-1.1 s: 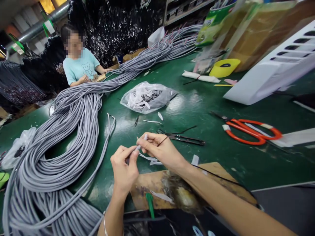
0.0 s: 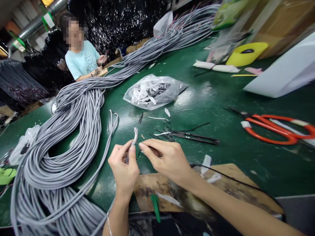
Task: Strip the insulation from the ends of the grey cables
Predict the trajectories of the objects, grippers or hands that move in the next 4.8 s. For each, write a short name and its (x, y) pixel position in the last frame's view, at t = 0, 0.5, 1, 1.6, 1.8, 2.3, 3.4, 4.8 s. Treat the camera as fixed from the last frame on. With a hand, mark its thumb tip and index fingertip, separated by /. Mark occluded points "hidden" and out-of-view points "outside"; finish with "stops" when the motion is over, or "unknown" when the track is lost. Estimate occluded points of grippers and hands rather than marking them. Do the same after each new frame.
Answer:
left hand: (133, 146)/(134, 140) (137, 147)/(140, 143) (137, 148)/(139, 143) (130, 145)/(131, 142) (132, 146)/(132, 142) (134, 147)/(134, 142) (136, 145)/(136, 143) (136, 145)/(138, 150)
right hand: (141, 144)/(140, 151) (142, 147)/(139, 151) (144, 143)/(142, 150) (143, 143)/(141, 149) (142, 144)/(139, 148) (142, 145)/(139, 149) (142, 159)/(139, 165) (142, 143)/(143, 153)

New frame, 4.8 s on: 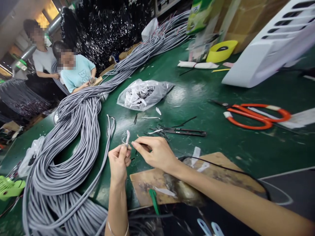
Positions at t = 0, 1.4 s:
right hand: (133, 142)/(136, 151) (131, 148)/(133, 147)

